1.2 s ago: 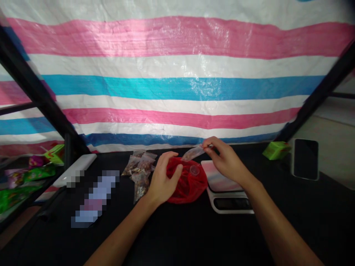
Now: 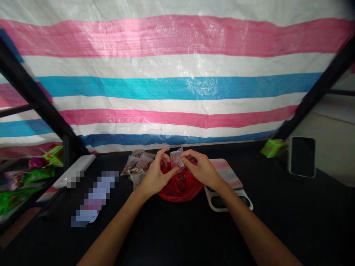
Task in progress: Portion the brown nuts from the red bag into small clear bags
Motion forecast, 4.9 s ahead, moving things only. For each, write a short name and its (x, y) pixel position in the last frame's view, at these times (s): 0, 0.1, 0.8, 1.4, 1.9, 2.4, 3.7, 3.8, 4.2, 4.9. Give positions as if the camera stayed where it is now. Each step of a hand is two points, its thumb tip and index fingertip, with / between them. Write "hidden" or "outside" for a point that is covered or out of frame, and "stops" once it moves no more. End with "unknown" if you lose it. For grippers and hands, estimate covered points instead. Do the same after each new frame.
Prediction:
small clear zip bag: (177, 158) (177, 158) (197, 149) (197, 154) (200, 154) (205, 153) stops
small clear zip bag: (145, 161) (145, 161) (145, 161) (145, 161) (145, 161) (145, 161) (173, 164) (172, 163) (171, 166) (176, 167)
left hand: (176, 167)/(170, 150) (177, 167)/(175, 156) (172, 170)/(172, 159) (169, 177)/(176, 163) (164, 177)/(175, 162) (168, 163)/(171, 154) (175, 170)/(174, 170) (174, 164)/(171, 172) (171, 164)/(170, 172) (171, 167)/(170, 174)
right hand: (183, 160)/(180, 160) (183, 159)/(181, 159) (201, 150)/(200, 147) (198, 154)/(195, 151) (200, 157)/(187, 152) (188, 171)/(180, 171) (178, 167)/(177, 169) (177, 168)/(177, 170) (174, 172)/(174, 171) (182, 165)/(181, 167)

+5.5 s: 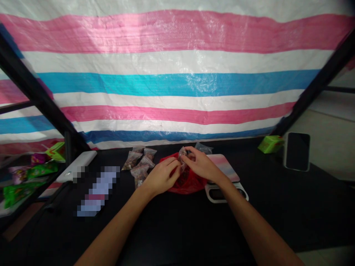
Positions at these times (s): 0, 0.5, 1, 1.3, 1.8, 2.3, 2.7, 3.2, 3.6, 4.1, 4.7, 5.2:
red plastic bag of nuts: (184, 178) (180, 172) (179, 171) (179, 171) (179, 168) (183, 180) stops
small clear zip bag: (183, 159) (183, 157) (186, 161) (186, 161) (191, 158) (182, 165) (183, 165) (184, 165) (185, 165) (192, 148) (206, 149) (216, 150)
small clear zip bag: (150, 153) (150, 153) (150, 153) (150, 153) (150, 153) (150, 153) (150, 153) (150, 153) (150, 153) (152, 154) (155, 155) (173, 152)
left hand: (179, 169)/(182, 172) (168, 159)/(169, 161) (169, 161)/(173, 158) (173, 178)/(178, 172) (167, 166)/(167, 170) (187, 182)/(184, 160) (186, 176)/(188, 166) (186, 174)/(185, 161) (168, 171)/(176, 160) (153, 151)/(155, 149) (156, 160)/(152, 156) (166, 158)/(170, 149)
right hand: (182, 156)/(180, 151) (182, 161)/(183, 154) (184, 166)/(179, 151) (184, 168)/(182, 149) (192, 159)/(186, 153) (181, 170)/(178, 161) (181, 164)/(179, 161) (188, 158)/(182, 160) (188, 157)/(187, 159) (200, 143)/(200, 138) (214, 141)/(214, 136) (183, 155)/(181, 154)

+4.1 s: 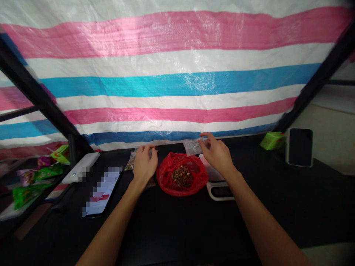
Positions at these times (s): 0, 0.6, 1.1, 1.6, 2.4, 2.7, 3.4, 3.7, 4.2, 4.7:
red plastic bag of nuts: (182, 175) (182, 175) (182, 175) (182, 175) (182, 175) (182, 175) (182, 175) (182, 175) (182, 175) (184, 160)
small clear zip bag: (192, 147) (206, 147) (217, 148) stops
small clear zip bag: (154, 154) (156, 155) (173, 151) (176, 155) (178, 158) (178, 159) (185, 159) (183, 158) (187, 154) (184, 156)
left hand: (154, 151)/(156, 149) (158, 159)/(153, 156) (167, 157)/(171, 148) (176, 158)/(177, 161) (181, 164)/(179, 163) (178, 162)/(175, 165) (177, 170)/(179, 164) (185, 171)/(179, 155) (178, 172)/(179, 158) (164, 164)/(165, 166)
right hand: (200, 142)/(200, 137) (214, 140)/(215, 134) (184, 154)/(181, 154) (180, 160)/(179, 162) (180, 160)/(180, 166) (182, 163)/(183, 167) (185, 151)/(184, 143) (183, 156)/(185, 152) (187, 155)/(186, 147) (188, 155)/(191, 156)

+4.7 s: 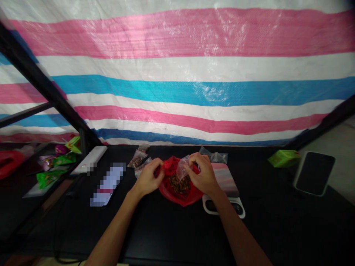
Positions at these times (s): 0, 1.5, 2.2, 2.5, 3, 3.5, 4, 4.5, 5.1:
small clear zip bag: (183, 168) (178, 175) (173, 177) (211, 148) (209, 151) hidden hidden hidden hidden
small clear zip bag: (142, 179) (142, 179) (142, 179) (143, 173) (148, 174) (183, 168) (178, 168) (177, 168) (183, 169)
left hand: (163, 169)/(164, 172) (172, 187)/(168, 171) (172, 186)/(170, 175) (148, 174)/(145, 167) (152, 174)/(149, 163) (176, 176)/(185, 168) (180, 175)/(178, 181) (176, 177)/(175, 183) (177, 184)/(180, 188)
right hand: (187, 165)/(191, 168) (182, 168)/(179, 170) (181, 172)/(177, 172) (219, 145)/(219, 143) (211, 155)/(207, 152) (186, 169)/(186, 174) (181, 176)/(184, 180) (183, 176)/(184, 180) (185, 172)/(183, 155)

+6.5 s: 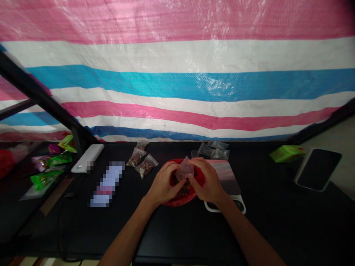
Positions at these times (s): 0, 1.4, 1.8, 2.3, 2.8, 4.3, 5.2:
small clear zip bag: (185, 170) (236, 153) stops
small clear zip bag: (146, 166) (157, 157) (172, 164) (173, 165) (173, 167) (178, 171) (182, 169)
left hand: (183, 179)/(182, 169) (163, 159)/(159, 151) (175, 170)/(173, 159) (176, 170)/(175, 175) (174, 173)/(174, 177) (182, 182)/(183, 163) (181, 177)/(181, 166)
right hand: (189, 175)/(187, 162) (233, 149)/(234, 142) (179, 164)/(178, 167) (179, 171)/(179, 174) (179, 174)/(179, 176) (185, 176)/(181, 158) (194, 168)/(192, 165)

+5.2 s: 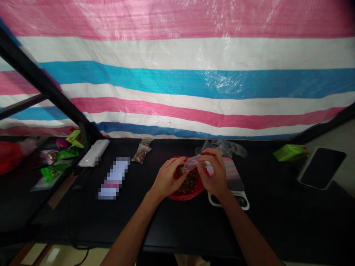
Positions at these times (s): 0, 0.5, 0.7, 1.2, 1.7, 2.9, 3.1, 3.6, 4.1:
red plastic bag of nuts: (186, 183) (186, 183) (186, 183) (183, 179) (177, 173) stops
small clear zip bag: (191, 163) (191, 164) (191, 164) (194, 164) (200, 162) (245, 155) (239, 153) (230, 152) (231, 151)
small clear zip bag: (141, 154) (141, 154) (141, 154) (141, 154) (141, 154) (146, 150) stops
left hand: (187, 173)/(187, 162) (181, 174)/(177, 155) (178, 179)/(179, 167) (168, 175)/(174, 165) (148, 166)/(150, 151) (149, 153)/(147, 146) stops
right hand: (201, 164)/(199, 161) (202, 156)/(199, 157) (199, 157)/(196, 157) (199, 156)/(198, 155) (209, 155)/(206, 152) (247, 156)/(247, 149) (236, 153)/(235, 147) (226, 151)/(226, 145) (247, 148)/(246, 147)

